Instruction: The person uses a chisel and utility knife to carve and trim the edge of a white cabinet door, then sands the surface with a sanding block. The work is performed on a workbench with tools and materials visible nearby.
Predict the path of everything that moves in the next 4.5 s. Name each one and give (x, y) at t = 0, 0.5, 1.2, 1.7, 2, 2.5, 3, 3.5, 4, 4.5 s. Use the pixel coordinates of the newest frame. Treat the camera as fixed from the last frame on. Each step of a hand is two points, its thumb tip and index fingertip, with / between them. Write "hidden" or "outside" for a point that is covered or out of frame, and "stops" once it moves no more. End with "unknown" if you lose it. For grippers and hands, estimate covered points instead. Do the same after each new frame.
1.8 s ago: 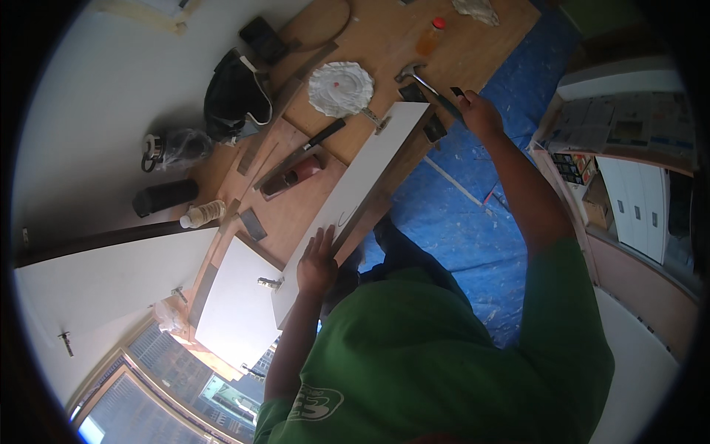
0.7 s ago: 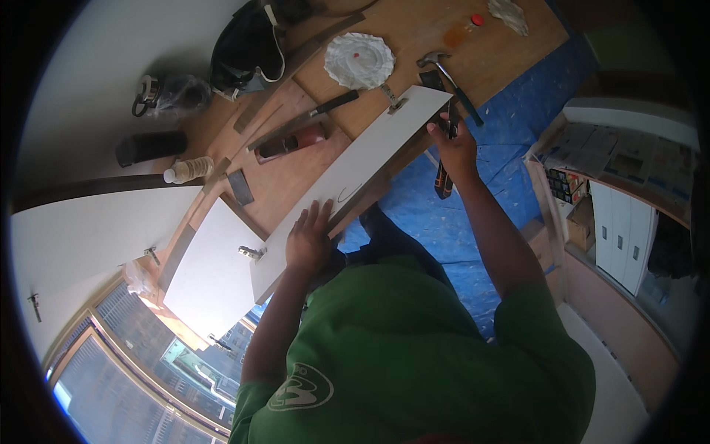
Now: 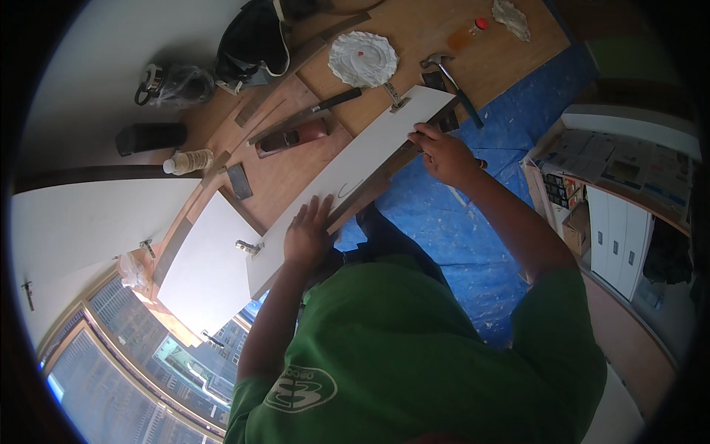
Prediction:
black and orange utility knife: (446, 150) (461, 155) (465, 116) (430, 139) (359, 202) (435, 134) (361, 196) (390, 196) (400, 186) (492, 113)
left hand: (326, 230)/(328, 196) (310, 227)/(323, 193) (310, 226)/(322, 192) (309, 225)/(321, 192) (311, 226)/(322, 192) (312, 225)/(323, 191) (311, 223)/(322, 190) (325, 226)/(334, 197) stops
right hand: (427, 156)/(412, 138) (454, 120)/(454, 113) (458, 104)/(455, 87) (425, 140)/(417, 116) (364, 200)/(348, 180) (430, 133)/(422, 112) (358, 193)/(351, 175) (374, 191)/(383, 190) (384, 178)/(397, 183) (476, 102)/(482, 109)

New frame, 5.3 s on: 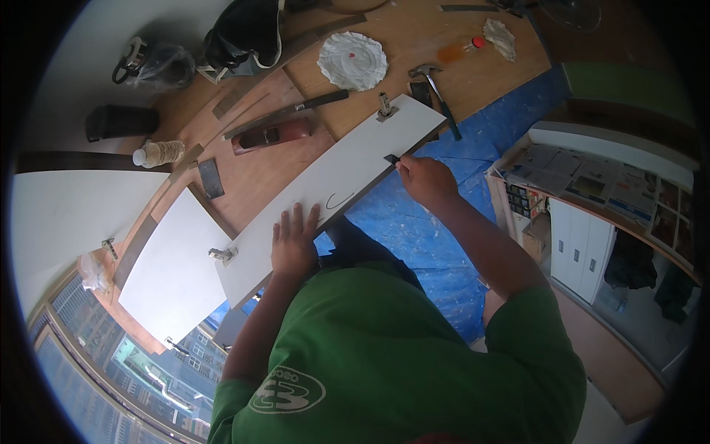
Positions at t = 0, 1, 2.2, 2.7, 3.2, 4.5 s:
narrow white cabinet door marked 'akc': (323, 188) (331, 178) (316, 177) (297, 184) (290, 184) (266, 212)
black and orange utility knife: (413, 172) (361, 214) (451, 142) (448, 144) (408, 124) (308, 210)
left hand: (303, 237)/(314, 206) (297, 233)/(306, 202) (286, 220)/(288, 199) (250, 244)/(240, 231) (213, 279)/(200, 273) (228, 278)/(217, 268)
right hand: (400, 165)/(408, 170) (341, 209)/(350, 209) (441, 104)/(442, 107) (440, 111)/(439, 102) (393, 123)/(392, 106) (302, 211)/(309, 207)

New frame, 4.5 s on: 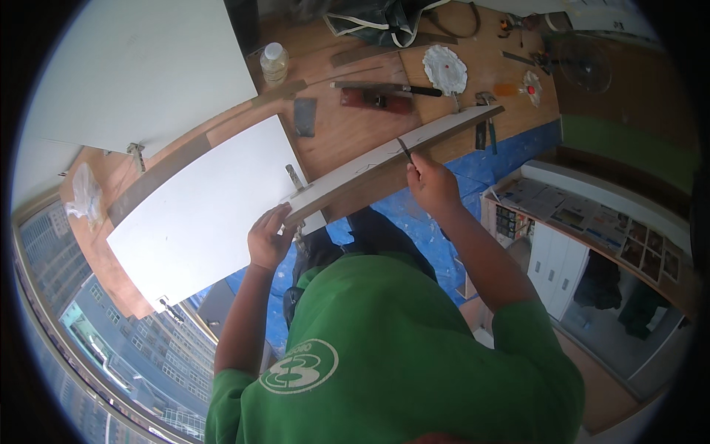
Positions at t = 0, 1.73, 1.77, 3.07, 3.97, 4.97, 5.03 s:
narrow white cabinet door marked 'akc': (383, 159) (385, 175) (386, 176) (378, 164) (391, 156) stops
black and orange utility knife: (416, 169) (415, 210) (416, 210) (401, 206) (436, 273) (496, 159) (500, 147)
left hand: (294, 223)/(289, 209) (296, 219)/(312, 222) (296, 219)/(312, 223) (290, 208)/(285, 229) (342, 264)/(340, 261) (300, 264)/(297, 270) (305, 271)/(302, 277)
right hand: (412, 168)/(417, 167) (410, 181)/(411, 173) (410, 182)/(411, 174) (393, 180)/(390, 180) (424, 260)/(426, 261) (486, 165)/(490, 162) (492, 153)/(496, 149)

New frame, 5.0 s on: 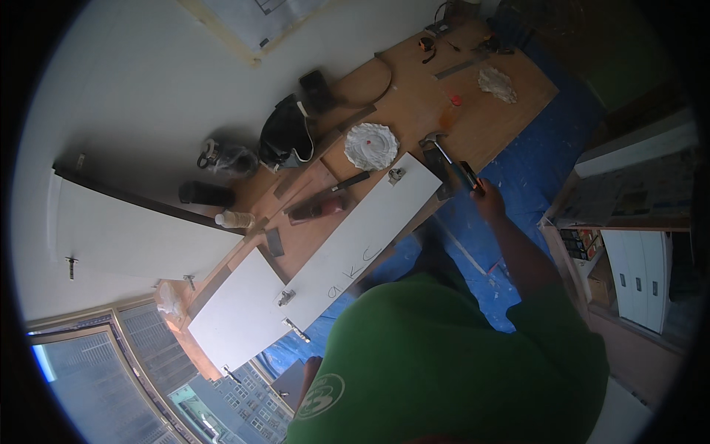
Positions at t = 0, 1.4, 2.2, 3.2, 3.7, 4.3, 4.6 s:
narrow white cabinet door marked 'akc': (347, 249) (347, 249) (347, 249) (351, 254) (356, 260) stops
black and orange utility knife: (474, 182) (391, 121) (390, 127) stops
wooden sanding block with black sandpaper: hidden (438, 173) (436, 175) (441, 169) (456, 182) (462, 169) (452, 178)
left hand: (322, 352)/(323, 357) (398, 362)/(401, 368) (370, 268)/(380, 266) (376, 252)/(382, 251) (381, 265)/(387, 264) (393, 262)/(398, 266) (419, 276)/(416, 278)
right hand: (471, 192)/(477, 184) (385, 130)/(387, 124) (438, 197)/(448, 193) (445, 199)/(454, 179) (463, 209)/(470, 189) (468, 196)/(472, 188) (464, 190)/(456, 189)

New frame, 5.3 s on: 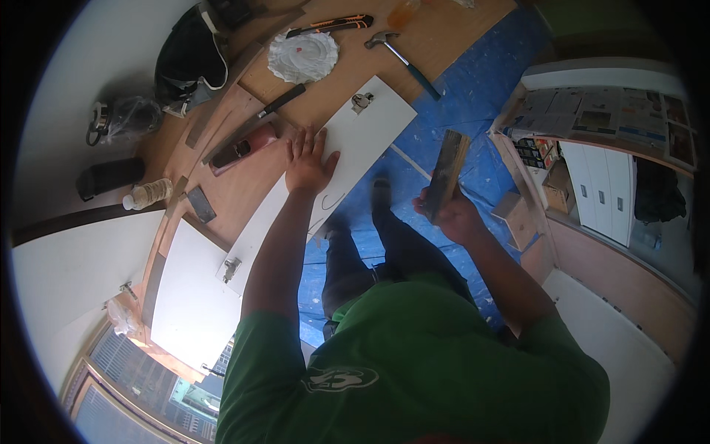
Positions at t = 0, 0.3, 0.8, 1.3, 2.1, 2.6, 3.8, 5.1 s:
wooden sanding block with black sandpaper: (445, 175) (411, 164) (419, 147) (413, 135) (398, 151) (403, 150) (423, 146) (395, 146)
left hand: (334, 154)/(320, 129) (325, 158)/(307, 129) (315, 160)/(299, 130) (320, 160)/(299, 130) stops
right hand: (444, 210)/(431, 174) (407, 194)/(410, 168) (417, 143)/(408, 141) (398, 149)/(416, 132) (385, 166)/(405, 126) (390, 169)/(398, 149) (411, 150)/(415, 142) (383, 152)/(385, 143)

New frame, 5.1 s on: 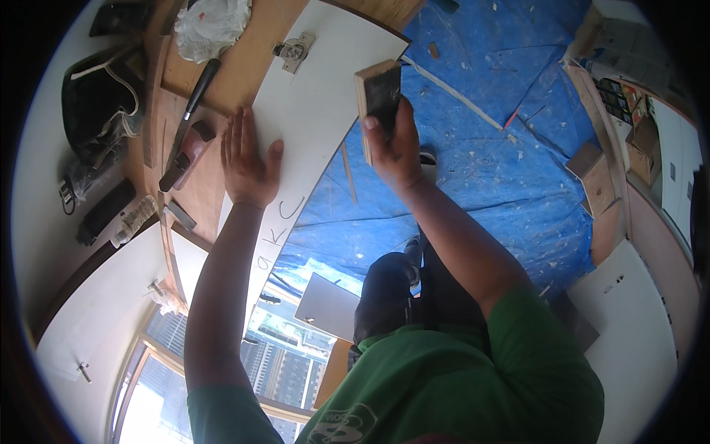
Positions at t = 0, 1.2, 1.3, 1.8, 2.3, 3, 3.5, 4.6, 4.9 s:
wooden sanding block with black sandpaper: (379, 108) (397, 86) (362, 115) (371, 127) (374, 133) (305, 215) (314, 209) (332, 161) (413, 113)
left hand: (278, 141)/(245, 110) (280, 134)/(246, 102) (282, 135)/(249, 101) (281, 138)/(262, 100) (278, 138)/(261, 102) stops
right hand: (363, 118)/(377, 96) (373, 75)/(404, 49) (338, 133)/(386, 96) (365, 96)/(397, 67) (334, 133)/(376, 94) (296, 225)/(323, 188) (305, 213)/(331, 181) (327, 177)/(353, 136) (425, 54)/(431, 46)

